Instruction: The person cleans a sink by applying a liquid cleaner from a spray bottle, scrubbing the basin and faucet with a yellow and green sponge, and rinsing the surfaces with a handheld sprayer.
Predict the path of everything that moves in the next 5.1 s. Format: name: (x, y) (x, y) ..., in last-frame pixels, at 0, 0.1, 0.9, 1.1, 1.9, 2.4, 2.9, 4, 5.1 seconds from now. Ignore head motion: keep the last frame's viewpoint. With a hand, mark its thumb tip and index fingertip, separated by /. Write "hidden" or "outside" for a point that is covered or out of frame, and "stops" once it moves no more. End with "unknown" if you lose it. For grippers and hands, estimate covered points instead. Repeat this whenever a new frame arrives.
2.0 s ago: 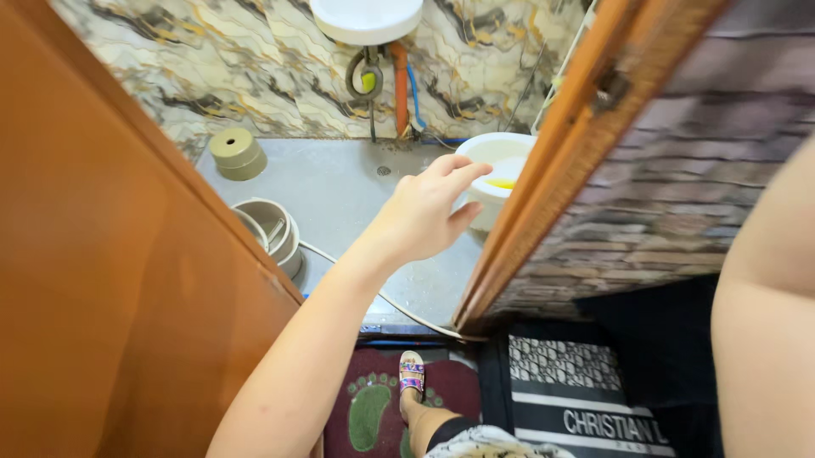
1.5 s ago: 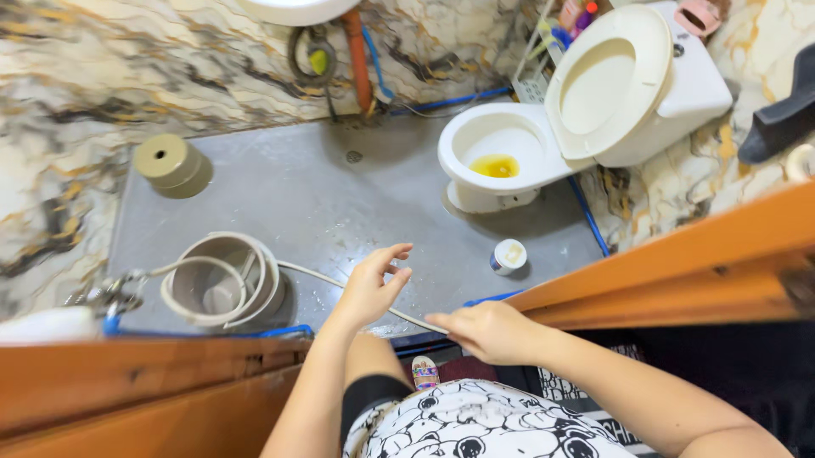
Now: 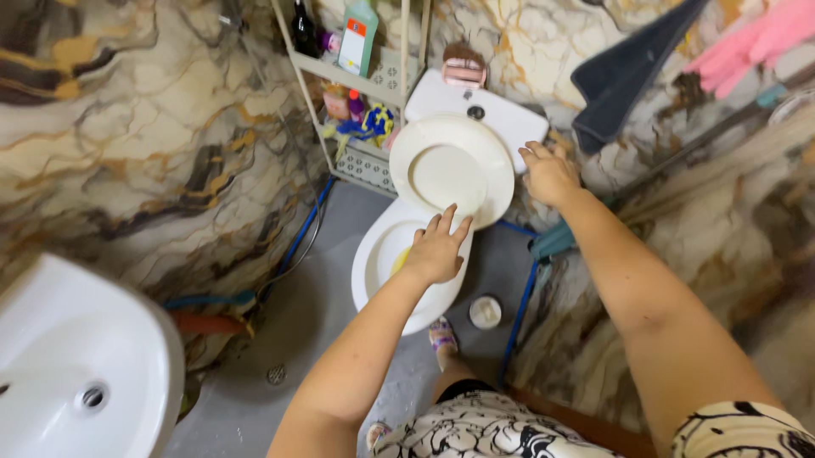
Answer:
left hand: (458, 263)/(468, 216) (464, 242)/(473, 196) (475, 211)/(485, 175) (474, 210)/(482, 192) (468, 205)/(484, 196) (467, 205)/(479, 201) (462, 207)/(475, 202) (461, 203)/(476, 200) (297, 191)/(284, 162)
right hand: (528, 180)/(522, 153) (526, 154)/(510, 132) (487, 145)/(481, 146) (486, 140)/(489, 142) (501, 152)/(490, 145) (502, 152)/(489, 143) (501, 153)/(488, 144) (497, 150)/(489, 142) (313, 89)/(319, 72)

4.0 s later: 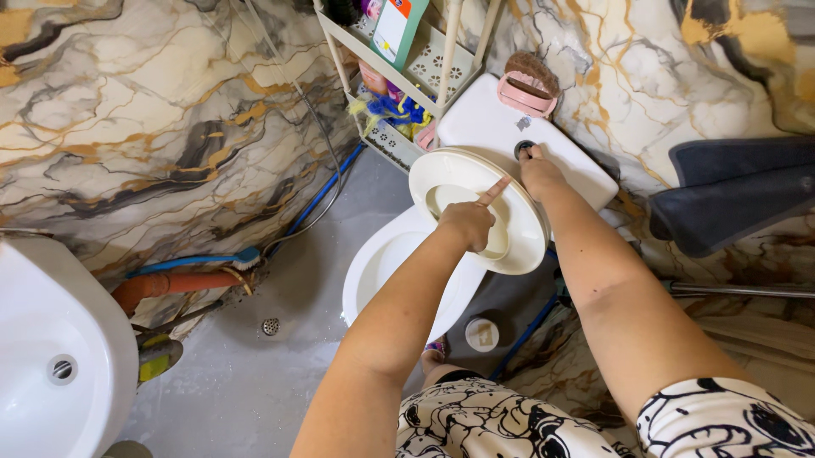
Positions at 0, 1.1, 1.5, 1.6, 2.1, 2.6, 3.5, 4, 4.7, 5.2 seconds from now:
metal handheld sprayer with hose: outside outside outside outside outside (53, 429) outside outside outside outside
left hand: (466, 236)/(485, 234) (276, 199)/(267, 160) (211, 227)/(204, 194) (197, 228)/(190, 195) (235, 232)/(191, 186) (319, 388)/(314, 382) outside outside outside outside
right hand: (529, 166)/(522, 151) (324, 56)/(338, 28) outside outside (173, 9)/outside (281, 277)/(248, 268) outside outside outside outside/(155, 442)

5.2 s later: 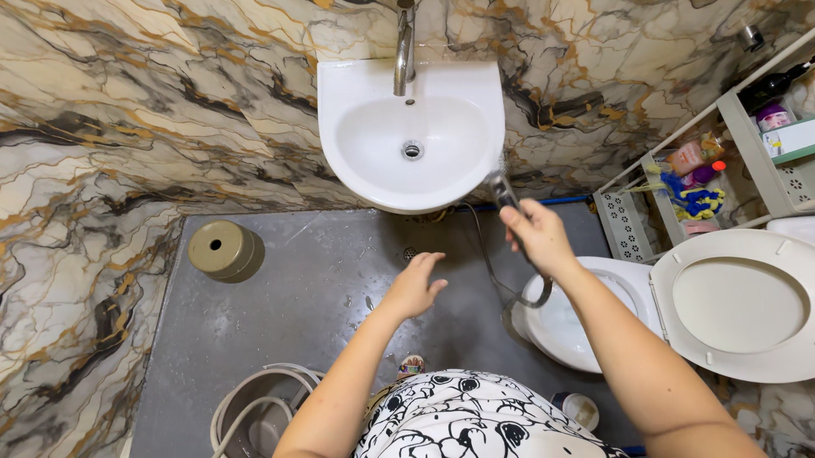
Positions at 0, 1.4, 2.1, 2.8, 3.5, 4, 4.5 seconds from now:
metal handheld sprayer with hose: (511, 207) (388, 260) (512, 264) (707, 375) (626, 351) (684, 385) outside
left hand: (443, 283)/(441, 255) (416, 293)/(405, 278) (447, 297)/(446, 272) (546, 341)/(561, 322) (484, 334)/(497, 320) (454, 315)/(465, 300) (577, 312)/(592, 296)
right hand: (502, 209)/(504, 219) (389, 277)/(394, 264) (507, 285)/(506, 277) (688, 378)/(700, 381) (611, 354)/(609, 360) (668, 383)/(663, 381) outside

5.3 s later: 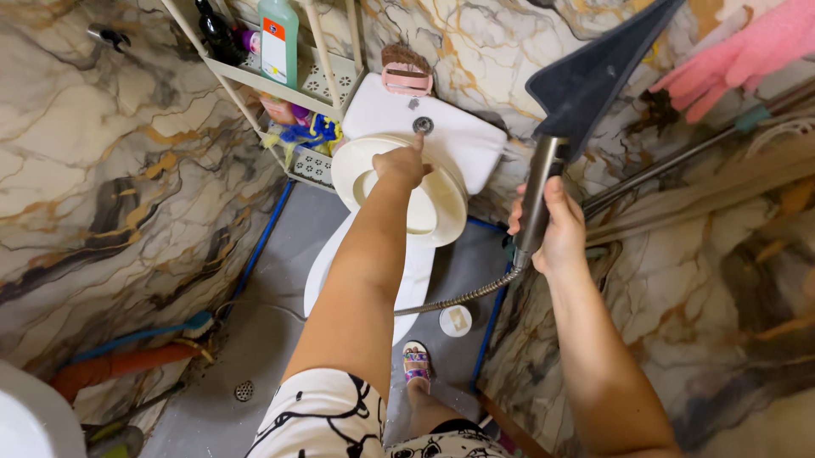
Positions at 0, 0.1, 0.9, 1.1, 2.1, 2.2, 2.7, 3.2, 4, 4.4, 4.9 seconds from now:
metal handheld sprayer with hose: (539, 197) (536, 194) (498, 252) (457, 256) (461, 268) (486, 268) (426, 293) (480, 279) (422, 270) (449, 307) (412, 329)
cream toilet lid: (402, 186) (406, 190) (371, 277) (371, 282) (370, 280) (370, 281) (367, 277) (397, 228) (405, 199) stops
cream toilet seat ring: (399, 195) (402, 199) (367, 287) (367, 292) (367, 293) (367, 294) (364, 293) (382, 259) (368, 273) (371, 298) (368, 295)
left hand: (432, 171)/(418, 131) (433, 170)/(413, 141) (345, 307)/(345, 309) (340, 324)/(300, 311) (318, 320)/(313, 319) (317, 320)/(313, 318) (315, 310)/(329, 311) (389, 228)/(368, 224) (355, 296)/(316, 274) (336, 344)/(319, 341) (409, 397)/(415, 365)
right hand: (557, 179)/(522, 191) (558, 173)/(521, 187) (494, 234)/(485, 245) (466, 241)/(451, 256) (454, 263)/(454, 271) (483, 256)/(478, 263) (429, 277)/(420, 293) (481, 266)/(470, 271) (421, 281)/(425, 282) (442, 299)/(442, 304) (415, 314)/(405, 324)

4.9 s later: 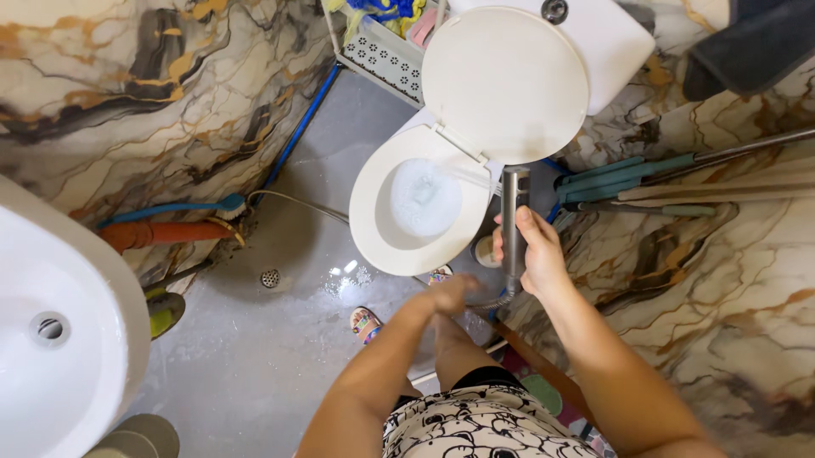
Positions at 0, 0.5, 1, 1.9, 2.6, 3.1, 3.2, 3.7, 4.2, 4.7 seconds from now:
metal handheld sprayer with hose: (514, 224) (487, 260) (559, 238) (663, 221) (665, 203) (631, 206) (620, 218) (575, 277) (464, 300) (322, 217)
left hand: (459, 300)/(466, 273) (326, 353)/(329, 342) (353, 316)/(346, 311) (472, 281)/(464, 278) (474, 273)/(469, 269) (461, 290)/(455, 284) (455, 299)/(447, 292) (398, 361)/(382, 354) (311, 435)/(302, 425) (311, 412)/(304, 404)
right hand: (525, 207)/(502, 219) (493, 238)/(476, 258) (584, 224)/(551, 236) (692, 215)/(650, 218) (699, 196)/(658, 198) (657, 194)/(621, 206) (644, 206)/(609, 217) (596, 261)/(567, 271) (472, 283)/(454, 300) (313, 232)/(335, 229)

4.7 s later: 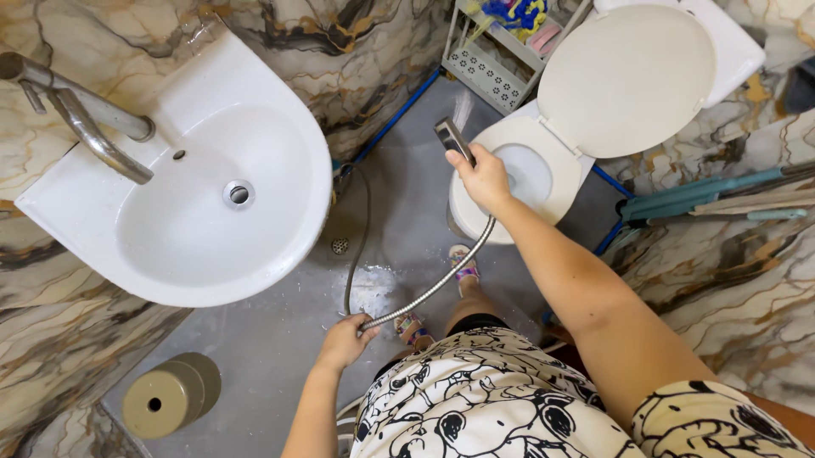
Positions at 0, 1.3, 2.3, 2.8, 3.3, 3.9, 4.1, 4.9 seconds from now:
metal handheld sprayer with hose: (457, 145) (457, 72) (442, 96) (441, 94) (473, 104) (494, 90) (543, 63) (569, 61)
left hand: (377, 332)/(368, 326) (408, 236)/(398, 231) (398, 241)/(392, 236) (400, 243)/(394, 239) (404, 242)/(399, 233) (403, 242)/(391, 238) (410, 232)/(397, 233) (410, 239)/(400, 239)
right hand: (449, 154)/(460, 161) (452, 81)/(466, 91) (437, 103)/(451, 108) (436, 103)/(455, 108) (465, 110)/(483, 122) (485, 91)/(492, 108) (542, 44)/(538, 68) (582, 32)/(559, 60)

